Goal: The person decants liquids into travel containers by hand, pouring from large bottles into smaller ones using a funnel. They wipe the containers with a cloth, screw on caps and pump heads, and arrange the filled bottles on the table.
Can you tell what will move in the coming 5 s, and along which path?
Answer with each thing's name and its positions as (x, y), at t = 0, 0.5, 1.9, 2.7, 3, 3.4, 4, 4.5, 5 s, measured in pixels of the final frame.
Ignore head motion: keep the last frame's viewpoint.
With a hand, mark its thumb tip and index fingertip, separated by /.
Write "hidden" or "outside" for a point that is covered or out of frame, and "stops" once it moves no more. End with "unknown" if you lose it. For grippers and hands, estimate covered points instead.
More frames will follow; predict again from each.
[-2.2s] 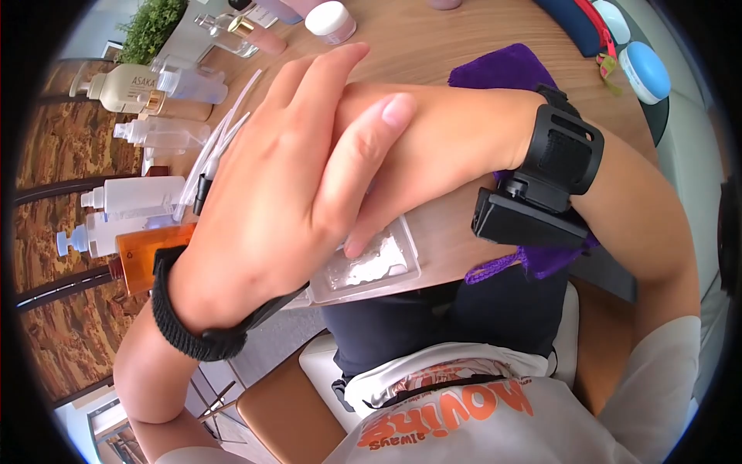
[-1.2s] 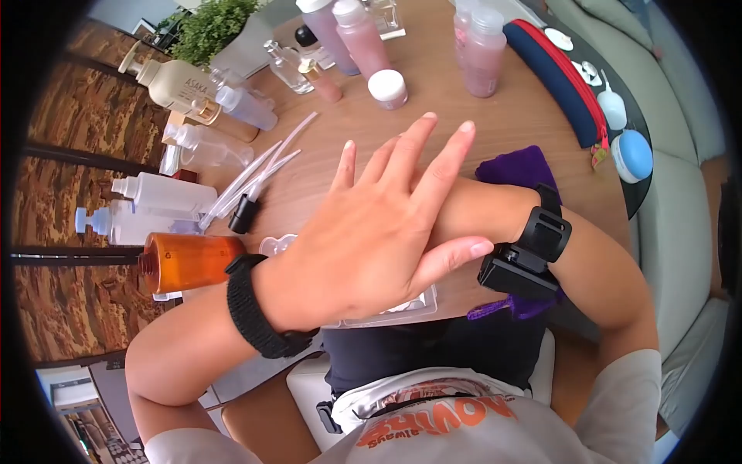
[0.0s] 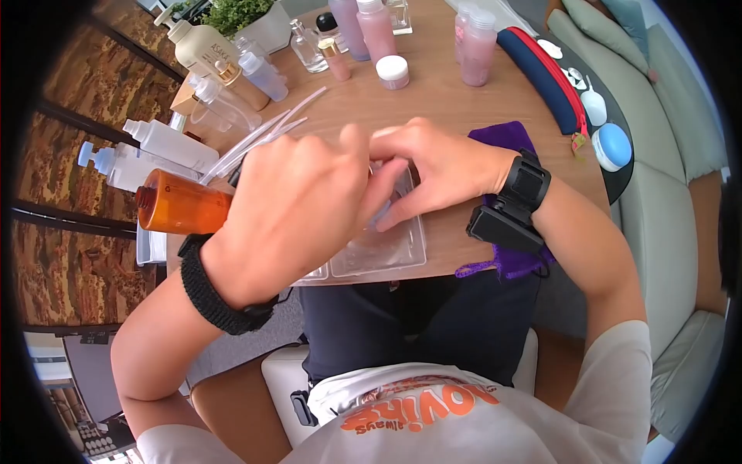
pink jar with blue label: (378, 209) (380, 211) (368, 139) (369, 130) (391, 109) (385, 110) (392, 120) (408, 184) (400, 193)
gold jar lid: hidden (363, 176) hidden hidden hidden (360, 53) (379, 56) (370, 169) (367, 192)
left hand: (387, 173)/(337, 165) (368, 168)/(354, 160) (350, 68)/(321, 79) (348, 62)/(319, 72) (384, 47)/(357, 51) (395, 48)/(371, 56) (422, 70)/(386, 60) (394, 152)/(378, 125) (395, 178)/(375, 134)
right hand: (384, 224)/(348, 173) (385, 228)/(350, 178) (369, 193)/(351, 139) (366, 184)/(346, 114) (372, 153)/(352, 97) (376, 158)/(358, 106) (376, 171)/(353, 114) (399, 234)/(352, 189) (398, 241)/(345, 185)

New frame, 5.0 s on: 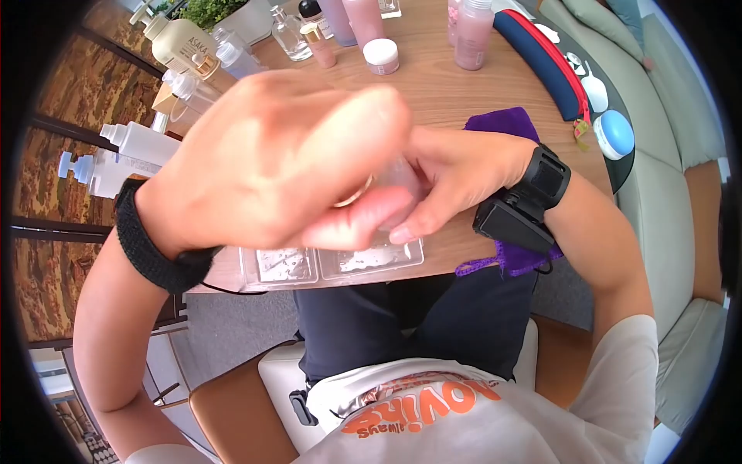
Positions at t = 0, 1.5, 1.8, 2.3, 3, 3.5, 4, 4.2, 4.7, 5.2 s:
pink jar with blue label: (394, 189) (377, 178) (364, 138) (363, 130) (377, 178) (368, 136) (360, 126) (344, 92) (311, 65) (295, 68)
gold jar lid: (355, 190) (331, 153) (325, 83) (328, 65) (341, 167) (330, 75) (315, 84) (308, 37) (292, 30) (280, 35)
left hand: (388, 172)/(363, 120) (373, 142)/(341, 97) (355, 63)/(325, 73) (371, 58)/(330, 56) (374, 160)/(350, 110) (378, 65)/(333, 64) (374, 98)/(328, 61) (353, 31)/(320, 31) (314, 24)/(293, 26) (299, 28)/(264, 35)
right hand: (393, 245)/(330, 181) (378, 231)/(320, 161) (360, 190)/(323, 118) (357, 186)/(327, 110) (387, 220)/(329, 158) (374, 188)/(337, 119) (360, 179)/(327, 90) (357, 145)/(341, 59) (376, 103)/(373, 51) (374, 106)/(368, 60)

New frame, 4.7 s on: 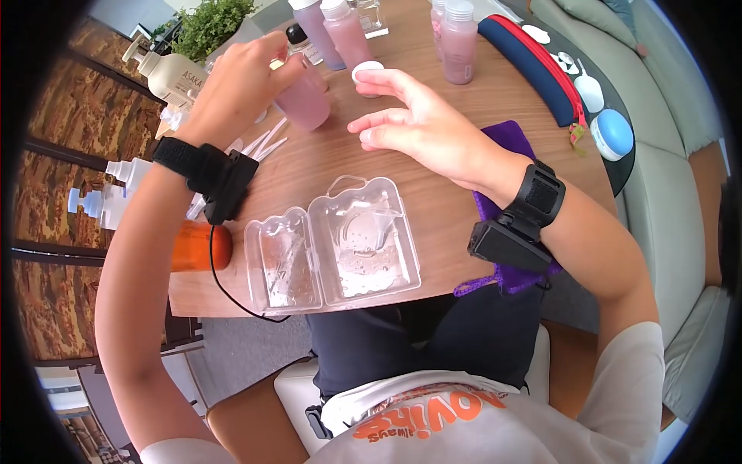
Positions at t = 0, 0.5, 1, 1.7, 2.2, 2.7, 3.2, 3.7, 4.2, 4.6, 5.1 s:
pink jar with blue label: (301, 95) (288, 97) (279, 93) stops
gold jar lid: (278, 64) (268, 69) (260, 73) stops
left hand: (298, 57)/(279, 59) (286, 59)/(253, 68) (278, 71)/(233, 67) (490, 335)/(496, 291) (549, 272)/(541, 210) (498, 353)/(513, 320) (384, 328)/(377, 305) (408, 332)/(406, 310) (410, 313)/(408, 299) (411, 303)/(412, 290) (415, 306)/(415, 290)
right hand: (363, 134)/(359, 79) (363, 137)/(354, 89) (362, 133)/(346, 93) (538, 179)/(494, 143) (523, 186)/(488, 154) (491, 220)/(467, 155) (452, 242)/(425, 188) (448, 230)/(442, 185) (450, 228)/(441, 184) (453, 198)/(432, 160) (484, 212)/(444, 171)

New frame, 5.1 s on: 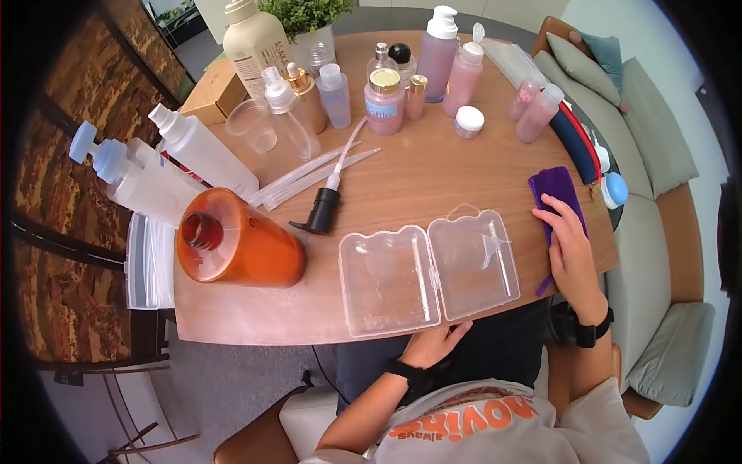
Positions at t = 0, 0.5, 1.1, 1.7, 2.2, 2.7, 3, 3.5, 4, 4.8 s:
small frosted bottle with blue print: (335, 96) (335, 96) (334, 98) (377, 82) (513, 255) (507, 241) (486, 223) (497, 230) (497, 245) (498, 221)
left hand: (469, 324)/(463, 311) (469, 319)/(465, 309) (464, 322)/(461, 311) (462, 323)/(456, 317) (470, 344)/(464, 330) outside/(399, 438) outside/(482, 415) (361, 91)/(477, 79) (223, 363)/(299, 429) (330, 353)/(317, 340)
right hand: (556, 242)/(540, 211) (423, 66)/(378, 9) (325, 96)/(322, 65) (383, 74)/(363, 22) (536, 270)/(507, 213) (535, 252)/(509, 179) (513, 220)/(475, 144) (515, 211)/(465, 148) (515, 234)/(460, 175) (524, 208)/(478, 143)

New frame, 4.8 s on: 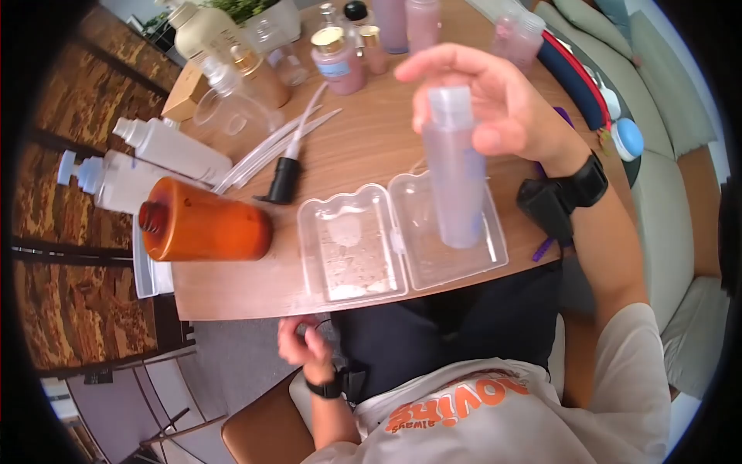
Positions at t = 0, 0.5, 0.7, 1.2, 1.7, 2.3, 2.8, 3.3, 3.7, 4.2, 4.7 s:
small frosted bottle with blue print: (454, 169) (445, 178) (445, 199) (410, 191) (407, 177) (399, 162) stops
left hand: (309, 326)/(299, 312) (370, 225)/(344, 132) (403, 183)/(408, 120) (362, 160)/(377, 136) (349, 145)/(363, 116) (359, 145)/(356, 93) (367, 143)/(361, 98) (369, 154)/(367, 99) (372, 154)/(358, 100) stops
right hand: (468, 145)/(400, 75) (448, 175)/(390, 78) (444, 196)/(383, 96) (436, 212)/(381, 150) (430, 201)/(384, 147) (424, 202)/(378, 121) (419, 196)/(378, 130) (417, 197)/(378, 129) (425, 207)/(378, 127) (425, 210)/(380, 128) (416, 180)/(380, 128)

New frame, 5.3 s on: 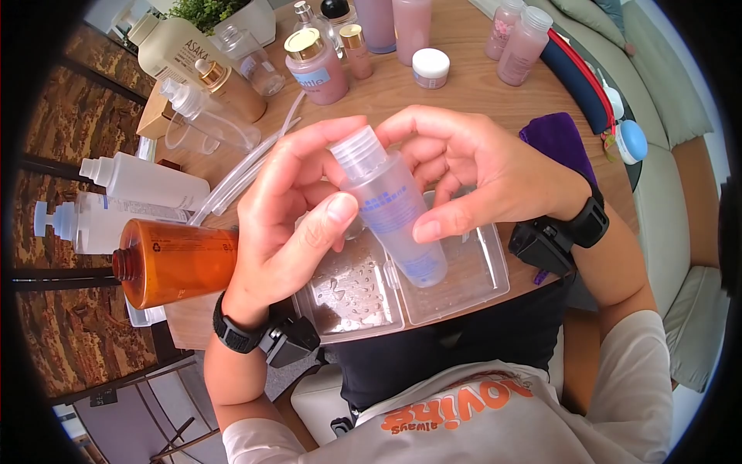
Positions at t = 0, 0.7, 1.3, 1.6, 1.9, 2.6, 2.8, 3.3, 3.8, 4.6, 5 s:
left hand: (351, 197)/(340, 120) (346, 191)/(348, 122) (359, 214)/(357, 127) (359, 217)/(351, 115) (361, 218)/(350, 111) (367, 214)/(349, 111) (368, 214)/(349, 111) (367, 216)/(346, 109) (369, 214)/(345, 111) (370, 220)/(345, 109) (369, 220)/(343, 110)

